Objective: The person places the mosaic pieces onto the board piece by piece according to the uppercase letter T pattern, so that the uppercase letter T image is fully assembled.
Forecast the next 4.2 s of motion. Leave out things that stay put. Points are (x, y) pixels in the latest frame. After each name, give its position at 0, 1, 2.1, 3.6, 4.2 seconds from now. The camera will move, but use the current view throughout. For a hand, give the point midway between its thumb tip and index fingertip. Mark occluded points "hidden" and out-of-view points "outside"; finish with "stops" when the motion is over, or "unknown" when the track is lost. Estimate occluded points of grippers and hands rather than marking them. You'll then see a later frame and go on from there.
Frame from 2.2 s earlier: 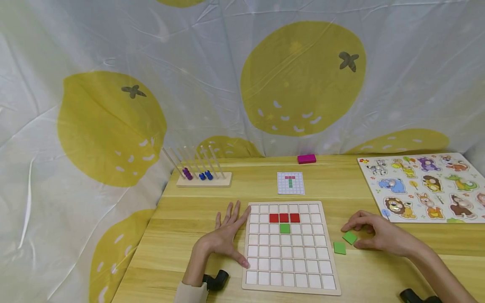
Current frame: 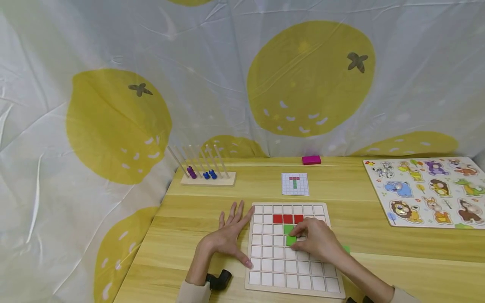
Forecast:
right hand: (286, 245) (285, 244) (325, 240) (340, 253) (339, 252)

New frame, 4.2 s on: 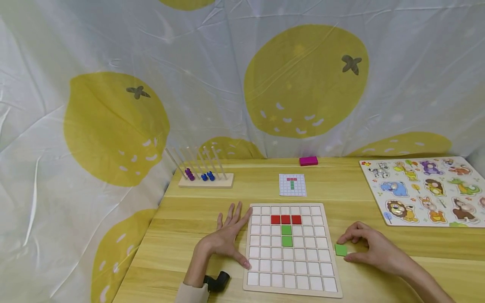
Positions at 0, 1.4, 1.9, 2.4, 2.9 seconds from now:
green square tile: (341, 250) (293, 251) (288, 252) stops
right hand: (337, 252) (288, 256) (285, 258) stops

